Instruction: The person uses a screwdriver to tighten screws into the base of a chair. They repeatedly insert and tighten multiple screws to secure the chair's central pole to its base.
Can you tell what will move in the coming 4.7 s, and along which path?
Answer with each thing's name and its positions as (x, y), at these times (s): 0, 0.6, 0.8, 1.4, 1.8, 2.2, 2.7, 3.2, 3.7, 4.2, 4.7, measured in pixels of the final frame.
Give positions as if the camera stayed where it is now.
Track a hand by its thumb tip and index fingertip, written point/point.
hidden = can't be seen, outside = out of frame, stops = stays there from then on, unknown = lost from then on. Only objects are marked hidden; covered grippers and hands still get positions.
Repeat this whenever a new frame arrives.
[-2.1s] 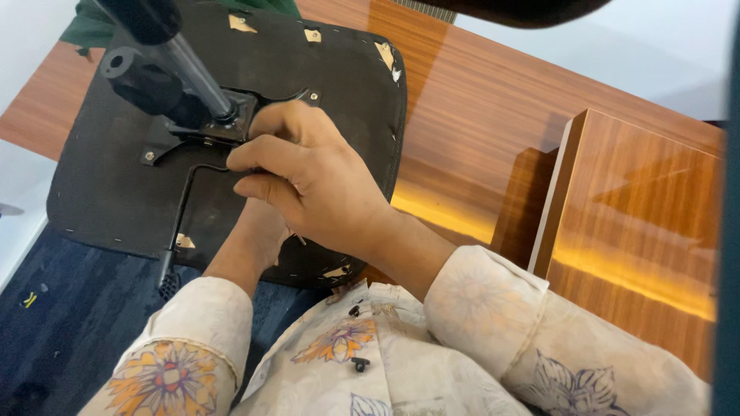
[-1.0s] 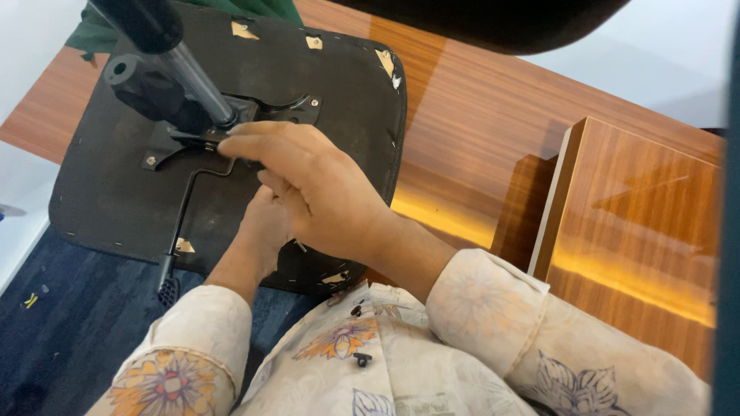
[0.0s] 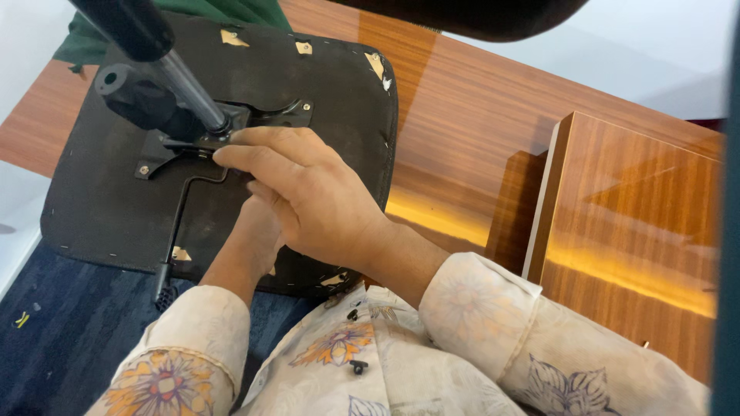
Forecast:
black-handled screwdriver: hidden hidden (233, 202) (374, 121) (368, 151) (380, 172) (372, 161) (390, 121) (380, 150) (391, 120) (353, 154)
black office chair: (215, 140) (215, 140) (215, 140) (215, 140) (215, 140) (215, 140) (223, 128) (199, 126) (202, 128) (181, 142) (161, 173)
long silver screw: hidden hidden hidden (261, 188) (274, 185) (177, 213) stops
left hand: (299, 170)/(321, 166) (298, 181)/(315, 174) (285, 177)/(302, 168) (261, 193)/(258, 177) (262, 202)/(262, 183) (243, 227)/(233, 234) (238, 224)/(240, 225) (156, 213)/(127, 220) (195, 229)/(185, 227) (101, 246)/(98, 240) (29, 278)/(19, 286)
right hand: (253, 193)/(224, 161) (257, 196)/(216, 181) (247, 210)/(213, 201) (400, 97)/(412, 78) (413, 123)/(421, 102) (437, 139)/(433, 133) (434, 137)/(429, 133) (401, 148)/(391, 137) (364, 180)/(366, 158) (367, 122)/(374, 114) (325, 159)/(333, 167)

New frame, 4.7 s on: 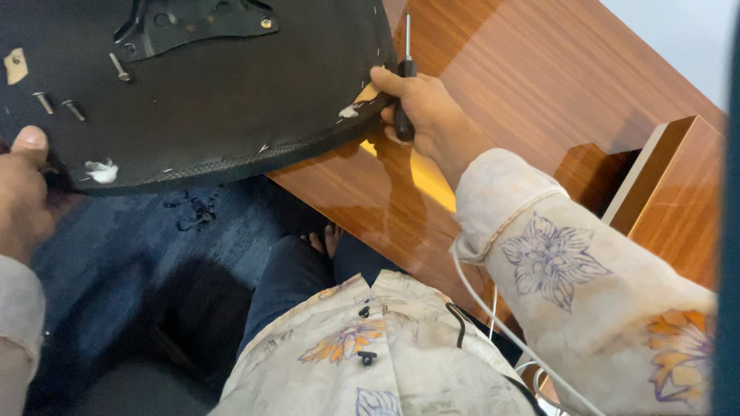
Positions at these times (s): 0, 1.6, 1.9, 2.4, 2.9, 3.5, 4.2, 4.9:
black-handled screwdriver: (407, 72) (429, 140) (385, 110) (394, 101) (384, 91) (383, 97) (344, 89) hidden
black office chair: (197, 46) (260, 33) (269, 40) stops
right hand: (376, 71)/(381, 82) (404, 162)/(414, 146) (399, 133)/(407, 100) (384, 109)/(402, 70) (373, 102)/(385, 65) (375, 114)/(381, 88) (325, 52)/(364, 12) (304, 64)/(324, 23)

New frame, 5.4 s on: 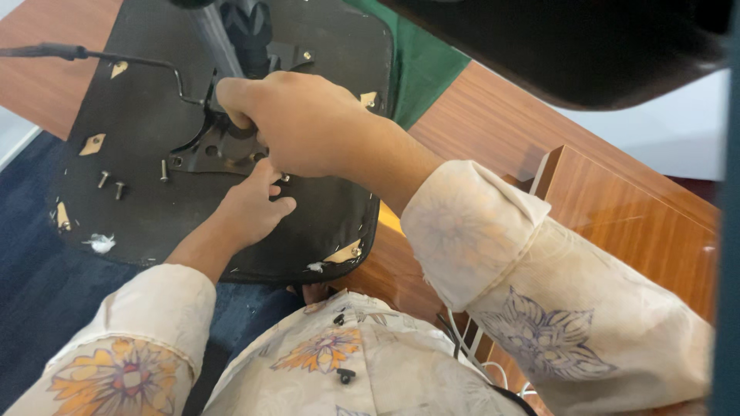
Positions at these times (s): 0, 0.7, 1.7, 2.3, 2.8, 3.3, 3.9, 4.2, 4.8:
black-handled screwdriver: hidden (280, 157) (286, 155) (274, 140) (265, 129) (260, 113) (259, 108) (259, 106) (265, 108)
left hand: (292, 203)/(280, 160) (287, 201)/(280, 159) (286, 206)/(281, 166) (291, 165)/(272, 134) (287, 124)/(270, 100) (285, 134)/(275, 116) (292, 135)/(279, 114) (290, 140)/(278, 130) (288, 141)/(280, 125)
right hand: (267, 149)/(255, 116) (260, 118)/(264, 93) (286, 140)/(285, 127) (253, 141)/(250, 93) (264, 136)/(253, 102) (257, 134)/(249, 89) (258, 130)/(256, 86) (249, 125)/(248, 82) (271, 121)/(251, 91)

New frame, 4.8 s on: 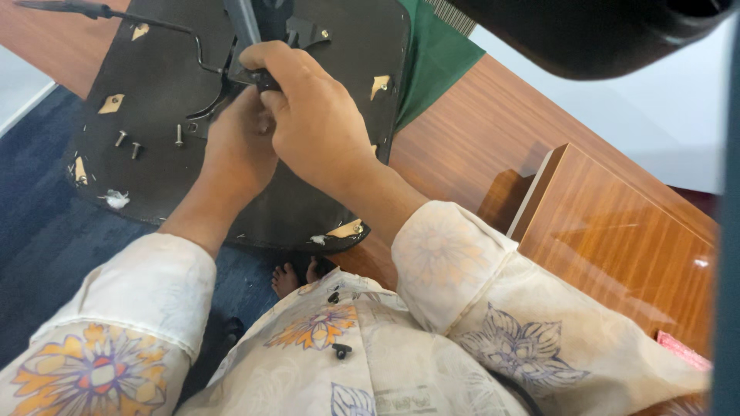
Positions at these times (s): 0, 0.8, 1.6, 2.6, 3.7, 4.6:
black-handled screwdriver: (265, 82) (289, 101) (284, 94) (282, 94) (285, 102) (275, 97)
left hand: (288, 121)/(280, 103) (301, 113)/(286, 83) (304, 113)/(286, 96) (294, 115)/(280, 95) (302, 115)/(286, 92) (294, 117)/(282, 104)
right hand: (270, 96)/(250, 61) (272, 109)/(267, 81) (279, 106)/(268, 80) (294, 99)/(272, 63) (269, 112)/(269, 79) (279, 106)/(260, 74)

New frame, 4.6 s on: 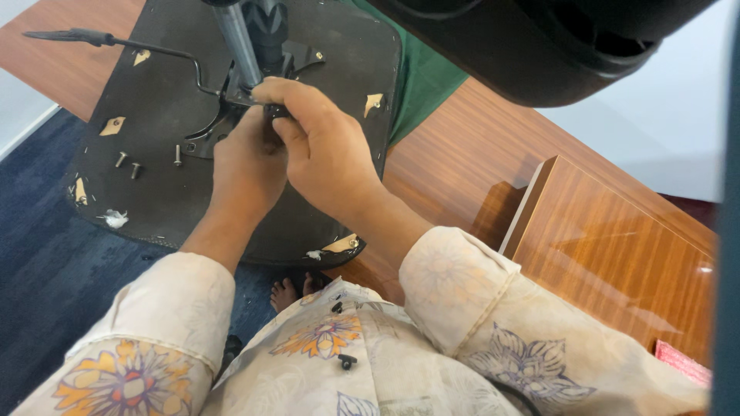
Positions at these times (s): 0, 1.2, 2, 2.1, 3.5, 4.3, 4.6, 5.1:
black-handled screwdriver: (274, 116) (277, 124) (277, 138) (284, 115) hidden (282, 155) (288, 145) (285, 151)
left hand: (293, 133)/(281, 121) (295, 132)/(281, 113) (302, 139)/(290, 117) (298, 142)/(287, 124) (306, 146)/(282, 131) (294, 158)/(292, 145) (302, 156)/(294, 133) (304, 155)/(293, 139)
right hand: (279, 125)/(260, 95) (255, 129)/(248, 97) (282, 130)/(260, 110) (296, 123)/(272, 89) (258, 130)/(273, 120) (277, 136)/(298, 122) (300, 146)/(291, 130) (275, 124)/(307, 123)

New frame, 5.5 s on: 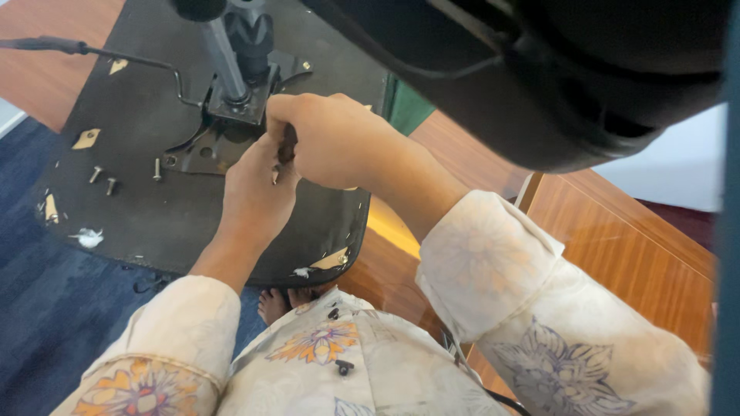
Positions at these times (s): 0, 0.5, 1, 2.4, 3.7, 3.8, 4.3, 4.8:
black-handled screwdriver: (286, 144) (280, 159) hidden (274, 131) (276, 143) (275, 149) (273, 159) (273, 165)
right hand: (299, 157)/(281, 138) (288, 160)/(276, 141) (278, 165)/(267, 140) (272, 145)/(255, 97) (277, 157)/(268, 140) (276, 159)/(265, 142) (274, 140)/(284, 128) (266, 143)/(286, 124)

